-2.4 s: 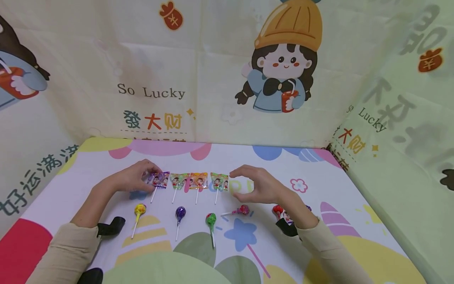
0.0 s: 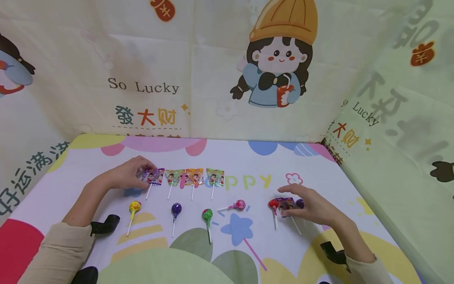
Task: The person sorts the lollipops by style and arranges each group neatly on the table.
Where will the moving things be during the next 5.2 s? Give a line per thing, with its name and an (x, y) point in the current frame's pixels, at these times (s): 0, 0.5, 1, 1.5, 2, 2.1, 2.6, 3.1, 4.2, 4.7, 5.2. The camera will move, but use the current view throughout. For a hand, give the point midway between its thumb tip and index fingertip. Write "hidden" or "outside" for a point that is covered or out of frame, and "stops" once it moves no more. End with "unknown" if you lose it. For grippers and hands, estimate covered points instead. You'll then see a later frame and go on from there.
purple flat-wrapped lollipop: (287, 206) (287, 206) (287, 205) (287, 204) (288, 201) (288, 199) (286, 195) (278, 185) (255, 175) (245, 171) (238, 174)
right hand: (282, 205) (283, 207) (282, 209) (281, 208) (282, 207) (282, 206) (281, 197) (274, 189) (250, 177) (239, 174) (230, 177)

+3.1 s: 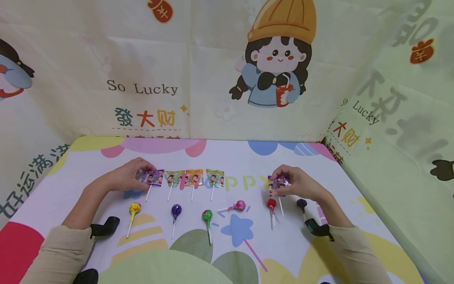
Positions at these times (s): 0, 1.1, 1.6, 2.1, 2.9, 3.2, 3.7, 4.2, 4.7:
purple flat-wrapped lollipop: (278, 185) (255, 175) (244, 172) (237, 174) (231, 178) stops
right hand: (274, 189) (250, 178) (239, 175) (230, 178) (226, 178) (227, 178) (229, 174) (234, 178) (236, 192)

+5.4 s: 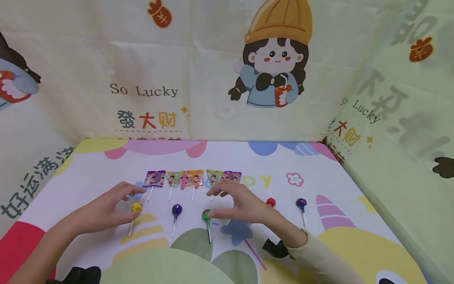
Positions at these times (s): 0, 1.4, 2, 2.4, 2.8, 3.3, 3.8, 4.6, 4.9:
yellow round lollipop: (136, 208) (136, 207) (145, 208) stops
purple round lollipop: (177, 210) (177, 209) (176, 209) (176, 209) (169, 208) (161, 206) stops
left hand: (140, 207) (138, 212) (147, 212) stops
right hand: (208, 208) (170, 214) (171, 213) (171, 213) (165, 212) (156, 209) (155, 211) (170, 206) (180, 208)

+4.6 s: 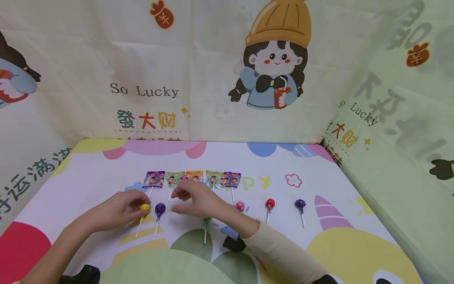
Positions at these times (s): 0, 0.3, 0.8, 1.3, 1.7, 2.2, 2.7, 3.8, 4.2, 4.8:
green round lollipop: (207, 220) (207, 220) (207, 220) (207, 214) (206, 215) (207, 215) (197, 209) (174, 207) stops
right hand: (171, 206) (181, 209) (196, 212) (201, 219) (202, 220) (201, 219) (192, 212) (169, 208) (166, 210) (170, 207)

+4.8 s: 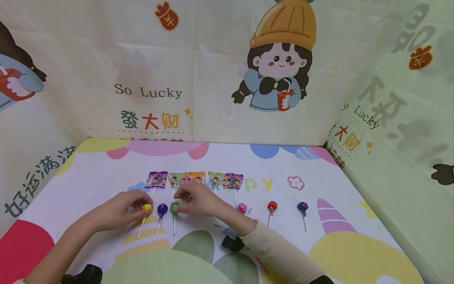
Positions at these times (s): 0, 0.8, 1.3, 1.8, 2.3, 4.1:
pink round lollipop: hidden hidden hidden (242, 206) (241, 209) (224, 202)
right hand: (173, 208) (196, 209) (213, 207) (228, 207) (236, 210) (221, 205)

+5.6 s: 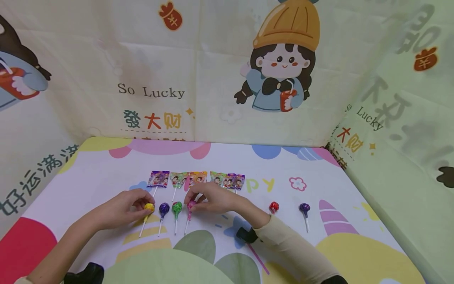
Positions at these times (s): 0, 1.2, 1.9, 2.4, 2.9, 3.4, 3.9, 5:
right hand: (187, 210) (194, 209) (220, 209) (236, 209) (248, 208) (256, 206) (266, 207) (269, 210)

